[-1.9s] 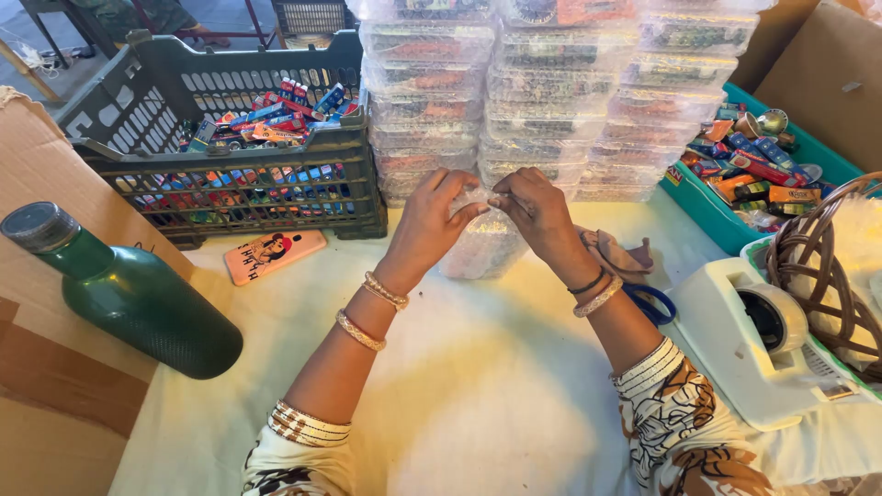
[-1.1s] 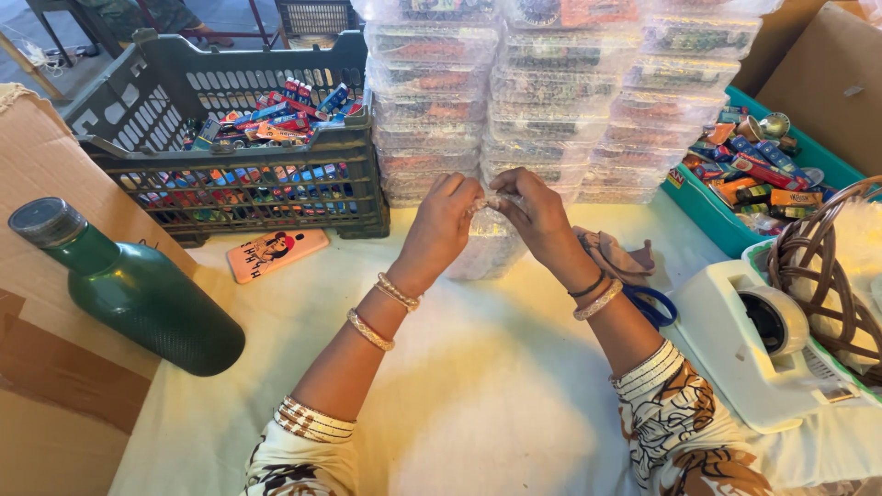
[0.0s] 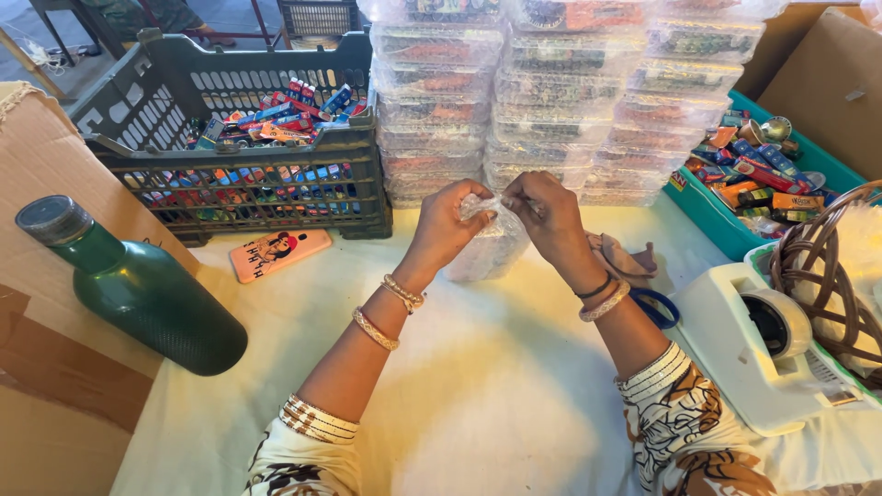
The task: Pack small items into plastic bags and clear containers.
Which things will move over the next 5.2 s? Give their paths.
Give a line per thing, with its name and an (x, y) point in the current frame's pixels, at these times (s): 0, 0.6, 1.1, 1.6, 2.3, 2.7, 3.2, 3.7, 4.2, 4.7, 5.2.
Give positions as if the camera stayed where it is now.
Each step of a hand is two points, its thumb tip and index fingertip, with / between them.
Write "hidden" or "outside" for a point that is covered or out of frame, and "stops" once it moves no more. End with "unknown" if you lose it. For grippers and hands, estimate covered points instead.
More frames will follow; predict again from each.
bubble-wrapped clear plastic container: (488, 241) (489, 235) (490, 230) (489, 228) (491, 231) (487, 229) (489, 236) (487, 262) (486, 266) stops
left hand: (493, 214)/(486, 193) (481, 207)/(476, 181) (493, 234)/(488, 171) (494, 233)/(488, 169) (490, 243)/(489, 173) (476, 244)/(473, 165) (488, 222)/(482, 171) (475, 212)/(474, 196) (493, 233)/(504, 224) (474, 219)/(481, 188) (473, 223)/(468, 215)
right hand: (506, 203)/(511, 196) (501, 254)/(495, 184) (497, 242)/(499, 187) (500, 241)/(508, 170) (506, 241)/(510, 173) (506, 242)/(504, 175) (524, 205)/(524, 181) (516, 196)/(524, 190) (513, 198)/(527, 173) (501, 222)/(508, 193) (499, 230)/(491, 192)

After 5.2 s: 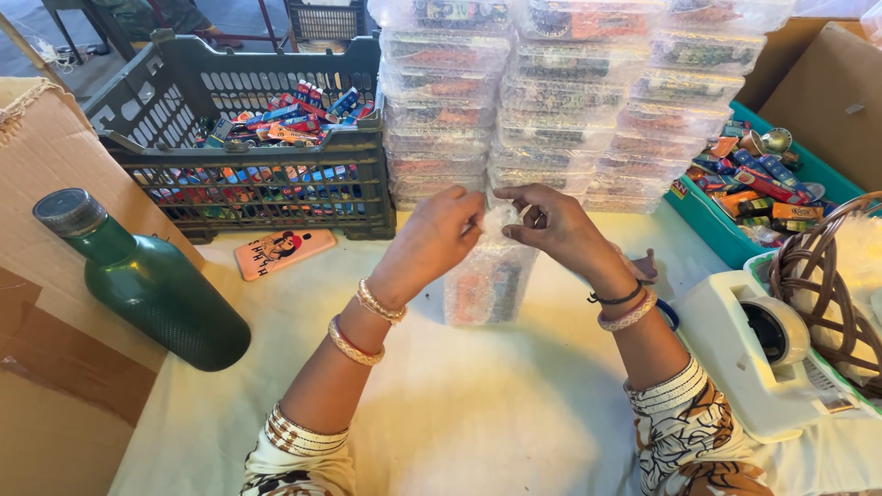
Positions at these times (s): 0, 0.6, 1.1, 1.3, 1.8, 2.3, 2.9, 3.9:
bubble-wrapped clear plastic container: (488, 271) (487, 276) (488, 276) (489, 277) (486, 278) (487, 278) (496, 252) (496, 251)
left hand: (479, 225)/(474, 217) (488, 232)/(491, 205) (491, 238)/(488, 224) (489, 263)/(493, 229) (483, 253)/(489, 227) (485, 253)/(489, 238) (488, 239)/(499, 210) (491, 234)/(500, 205)
right hand: (504, 233)/(497, 195) (503, 224)/(505, 212) (511, 228)/(510, 212) (509, 230)/(510, 218) (511, 256)/(503, 229) (511, 260)/(506, 248) (517, 232)/(513, 208) (522, 232)/(527, 208)

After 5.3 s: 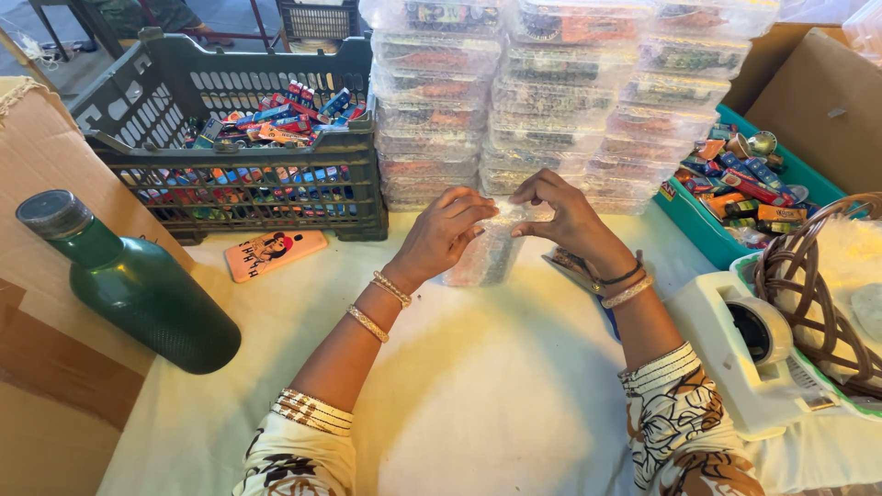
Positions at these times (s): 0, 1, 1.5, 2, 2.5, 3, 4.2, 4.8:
strip of clear tape: hidden hidden hidden hidden (796, 370) (820, 390) (596, 268) (507, 206)
right hand: (512, 237)/(513, 204) (511, 232)/(517, 215) (638, 275)/(638, 253) (804, 370)/(814, 370) (819, 373)/(832, 387) (848, 401)/(848, 404) (617, 282)/(618, 285) (510, 206)/(519, 210)

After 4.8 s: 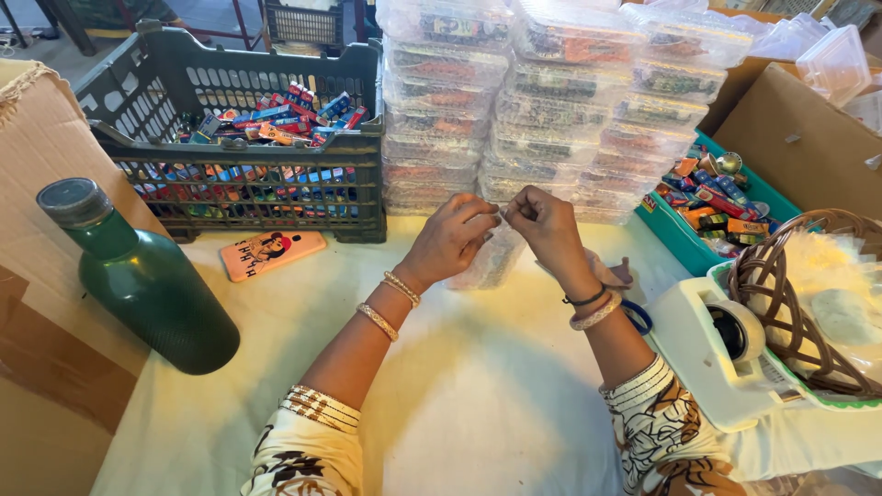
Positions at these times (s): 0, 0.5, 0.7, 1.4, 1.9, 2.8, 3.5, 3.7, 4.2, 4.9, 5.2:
bubble-wrapped clear plastic container: (489, 251) (489, 251) (490, 251) (488, 249) (491, 250) (446, 226) (479, 232) (477, 239) (477, 243) (466, 224) (473, 233)
left hand: (481, 237)/(495, 224) (483, 239)/(490, 222) (485, 239)/(498, 212) (481, 237)/(493, 222) (503, 239)/(499, 198) (506, 262)/(523, 255) (449, 206)/(442, 189) (447, 209)/(439, 196) (446, 216)/(444, 202) (430, 203)/(428, 192) (424, 199)/(427, 199)
right hand: (506, 211)/(514, 215) (497, 215)/(513, 211) (500, 218)/(511, 203) (510, 241)/(502, 221) (510, 239)/(504, 222) (506, 212)/(497, 203) (546, 199)/(507, 196) (539, 201)/(498, 205) (531, 207)/(506, 206) (542, 194)/(508, 199) (510, 213)/(507, 203)

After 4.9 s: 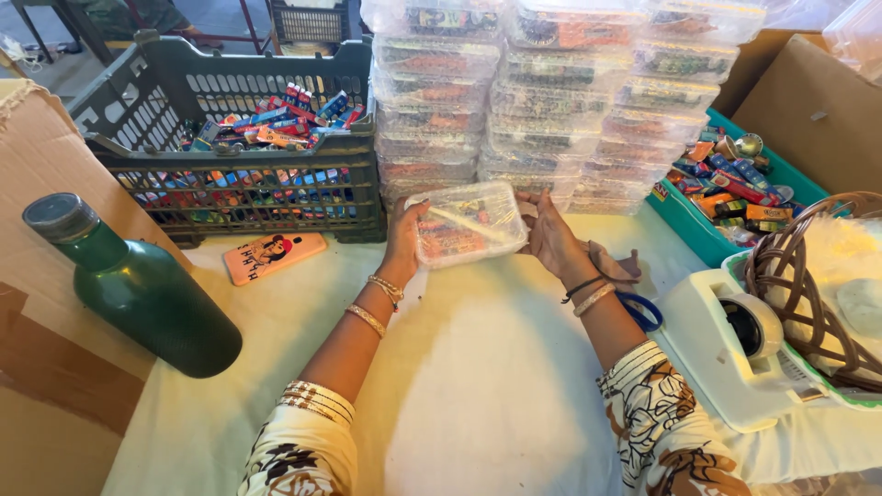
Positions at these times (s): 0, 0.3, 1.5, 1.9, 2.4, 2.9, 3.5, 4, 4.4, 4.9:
bubble-wrapped clear plastic container: (466, 225) (474, 233) (514, 167) outside outside outside outside outside outside hidden
left hand: (429, 204)/(427, 193) (422, 200)/(427, 200) (435, 209)/(458, 221) (487, 258)/(485, 270) (488, 262)/(486, 270) (490, 264)/(485, 270) (493, 278)/(486, 275) (446, 199)/(442, 195) (283, 103)/(273, 105) (350, 146)/(344, 128)
right hand: (544, 190)/(510, 196) (512, 211)/(509, 200) (534, 212)/(539, 172) (627, 51)/outside (618, 5)/outside (626, 19)/outside (509, 241)/(518, 242) (500, 262)/(529, 268) stops

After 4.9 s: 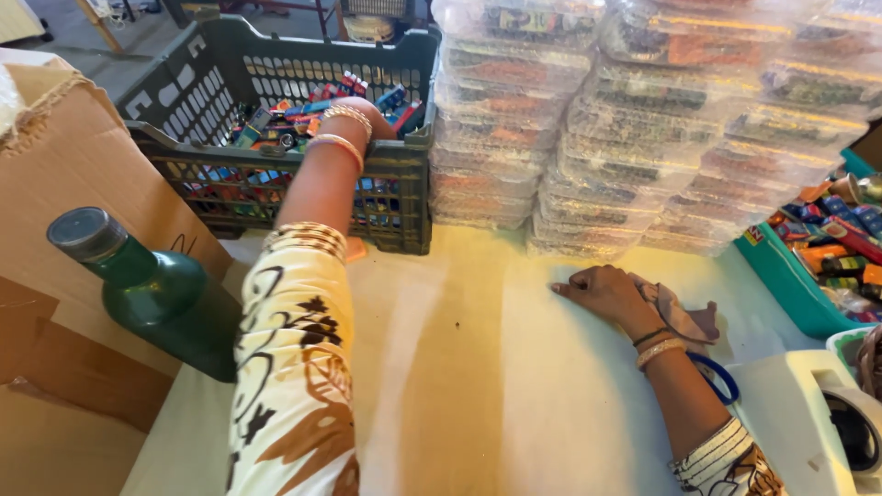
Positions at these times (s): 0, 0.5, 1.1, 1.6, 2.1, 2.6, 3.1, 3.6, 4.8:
left hand: (405, 145)/(400, 123) (406, 137)/(382, 124) (393, 153)/(386, 143) (397, 156)/(384, 151) (388, 147)/(376, 144) (379, 152)/(376, 144) (377, 153)/(368, 146) (381, 155)/(361, 146) (475, 237)/(464, 216)
right hand: (554, 289)/(589, 304) (556, 290)/(589, 306) (559, 292)/(585, 303) (559, 291)/(588, 304) (561, 292)/(590, 306) (562, 294)/(588, 305) (565, 295)/(590, 306) (563, 295)/(592, 307) (552, 281)/(568, 298)

